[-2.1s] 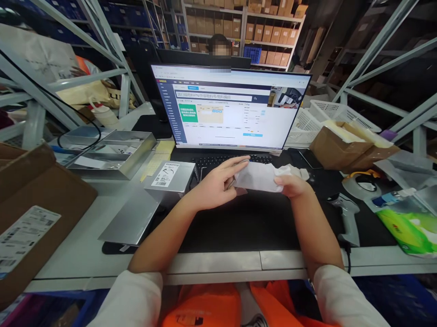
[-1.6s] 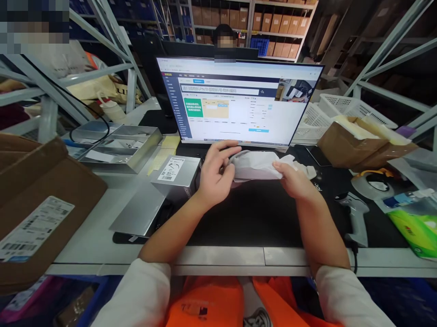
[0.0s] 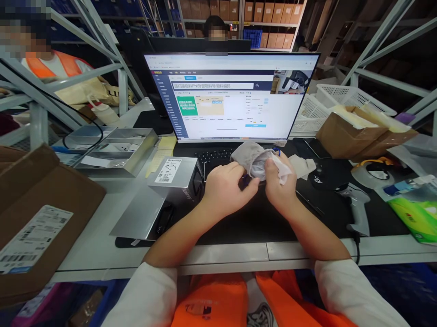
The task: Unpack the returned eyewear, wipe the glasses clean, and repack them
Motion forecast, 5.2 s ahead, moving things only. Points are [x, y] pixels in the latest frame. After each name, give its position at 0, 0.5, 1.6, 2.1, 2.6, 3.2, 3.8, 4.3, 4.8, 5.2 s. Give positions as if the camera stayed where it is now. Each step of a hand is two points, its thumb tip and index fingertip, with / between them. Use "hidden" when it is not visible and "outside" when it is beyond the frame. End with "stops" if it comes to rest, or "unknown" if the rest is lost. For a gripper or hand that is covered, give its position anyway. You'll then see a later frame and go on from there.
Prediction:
gray drawstring pouch: [251, 159] [244, 158] [256, 197] [264, 171] [270, 195] [240, 206] [267, 174] [280, 173] [287, 165] [284, 184]
eyewear in white protective sleeve: [272, 166] [263, 174] hidden hidden hidden hidden hidden hidden hidden hidden
black zippered glasses case: [215, 167] [215, 167] [215, 167] [215, 167] [215, 167] [215, 167] [215, 167] [245, 162] [244, 200] [244, 209]
left hand: [254, 176]/[242, 184] [259, 180]/[251, 174] [252, 173]/[256, 176] [244, 163]/[232, 179] [243, 188]/[219, 204] [250, 179]/[240, 193] [238, 175]/[237, 171] [244, 154]/[237, 155] [264, 217]/[253, 221] [233, 213]/[239, 201]
right hand: [270, 160]/[264, 169] [254, 166]/[254, 174] [290, 166]/[281, 153] [324, 149]/[325, 138] [293, 150]/[293, 147] [241, 207]/[236, 200] [285, 150]/[283, 154] [303, 163]/[297, 164] [318, 164]/[310, 167] [318, 180]/[312, 175]

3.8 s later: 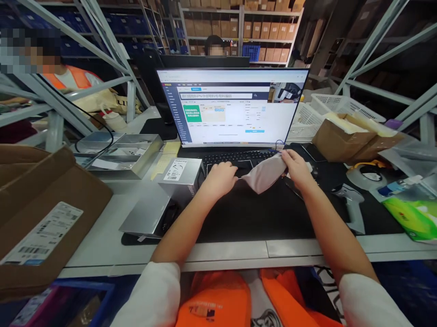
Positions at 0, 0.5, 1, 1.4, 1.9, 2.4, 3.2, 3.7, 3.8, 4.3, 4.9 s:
gray drawstring pouch: [265, 174] [278, 173] [284, 165] [281, 181] [261, 210] [260, 210] [268, 214] hidden hidden hidden hidden
black zippered glasses case: [239, 167] [245, 160] [244, 195] [244, 205] [258, 204] [259, 204] [269, 207] [282, 206] [283, 205] [279, 211] [261, 206]
left hand: [239, 175]/[238, 172] [244, 155]/[238, 157] [263, 213]/[253, 218] [234, 210]/[239, 200] [258, 228]/[259, 197] [258, 217]/[259, 197] [272, 227]/[270, 212] [284, 230]/[272, 214] [284, 229]/[274, 212] [283, 227]/[270, 213] [257, 218]/[258, 196]
right hand: [281, 151]/[279, 156] [299, 164]/[294, 166] [312, 164]/[305, 167] [311, 177]/[306, 173] [274, 213]/[272, 204] [273, 208]/[273, 208] [285, 216]/[272, 210] [287, 207]/[287, 204] [287, 209]/[281, 194] [281, 210]/[282, 216] [253, 211]/[258, 213]

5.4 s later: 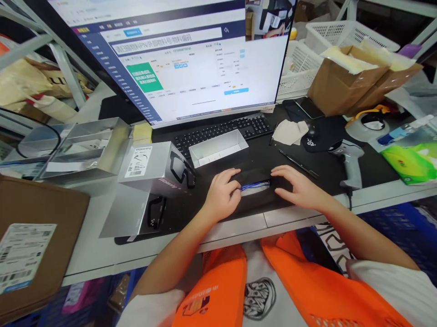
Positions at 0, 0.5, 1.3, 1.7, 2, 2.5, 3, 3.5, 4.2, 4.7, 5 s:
gray drawstring pouch: [254, 188] [243, 190] hidden hidden hidden hidden hidden hidden hidden hidden hidden
black zippered glasses case: [255, 183] [242, 187] [241, 187] [241, 184] [253, 174] [243, 176] [250, 179] [256, 181] [246, 176] [270, 186] [236, 129]
left hand: [239, 188]/[242, 192] [236, 187]/[236, 177] [236, 192]/[240, 175] [243, 200]/[235, 167] [230, 181]/[233, 174] [224, 177]/[218, 191] [256, 181]/[254, 183] [256, 201]/[252, 174] [240, 194]/[248, 179] [249, 208]/[256, 206] [223, 163]/[207, 144]
right hand: [277, 190]/[270, 177] [250, 206]/[236, 173] [252, 198]/[241, 171] [253, 194]/[241, 166] [264, 183]/[255, 155] [255, 188]/[242, 163] [251, 197]/[238, 181] [262, 173]/[264, 180] [245, 167]/[250, 175] unknown

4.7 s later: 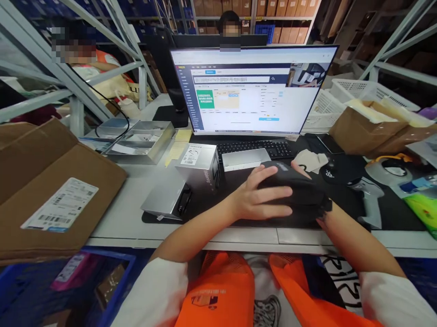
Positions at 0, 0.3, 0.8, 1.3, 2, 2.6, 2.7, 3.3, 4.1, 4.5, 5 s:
black zippered glasses case: [295, 193] [266, 146] [251, 157] [256, 159] [266, 175] [257, 171] [256, 167] [259, 164] [265, 167] [283, 174] hidden
silver inner box tray: [246, 159] [246, 159] [249, 166] [261, 169] [271, 171] [262, 173] [259, 168] [258, 160] [262, 167] [288, 170] hidden
silver box sleeve with glasses picture: [199, 166] [199, 166] [199, 166] [199, 166] [199, 166] [200, 164] [202, 167] [219, 155] [227, 159] [248, 163] [244, 165]
left hand: [274, 209]/[280, 207] [252, 170]/[241, 154] [229, 160]/[230, 157] [236, 169]/[234, 166] [246, 180]/[245, 170] [212, 174]/[193, 158] [208, 173]/[189, 157] [192, 151]/[199, 151] [212, 156]/[204, 160] [234, 168]/[220, 160] [247, 190]/[240, 171]

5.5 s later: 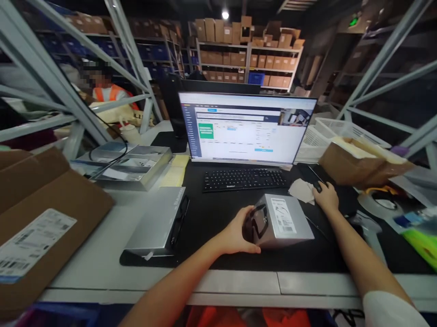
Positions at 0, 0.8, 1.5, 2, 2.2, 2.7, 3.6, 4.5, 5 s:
silver box sleeve with glasses picture: [279, 223] [269, 217] stops
left hand: [260, 254]/[253, 206] [217, 194]/[233, 194] [232, 185]/[227, 177] [239, 188]/[235, 179] [230, 185]/[224, 179] [228, 184]/[222, 178] [227, 184]/[221, 177] [225, 185]/[222, 183] [226, 184]/[220, 179]
right hand: [314, 188]/[319, 182] [314, 188]/[316, 183] [296, 181]/[293, 179] [240, 183]/[237, 181] [239, 184]/[237, 183] [237, 184]/[236, 177] [232, 185]/[231, 177] [232, 185]/[231, 180] [258, 180]/[257, 182]

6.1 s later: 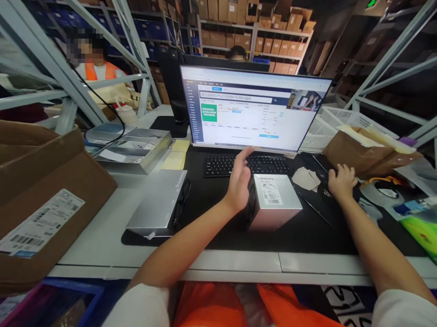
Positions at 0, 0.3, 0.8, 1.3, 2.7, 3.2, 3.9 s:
silver box sleeve with glasses picture: [273, 201] [274, 202] [252, 192] [239, 184] [240, 204] stops
gray barcode scanner: [371, 211] [378, 216] [394, 227] [321, 224] [308, 224] stops
black computer mouse: [333, 179] [325, 181] stops
left hand: [242, 169]/[248, 149] [262, 235]/[248, 185] [234, 199]/[231, 178] [226, 198]/[220, 172] [212, 183]/[221, 184] stops

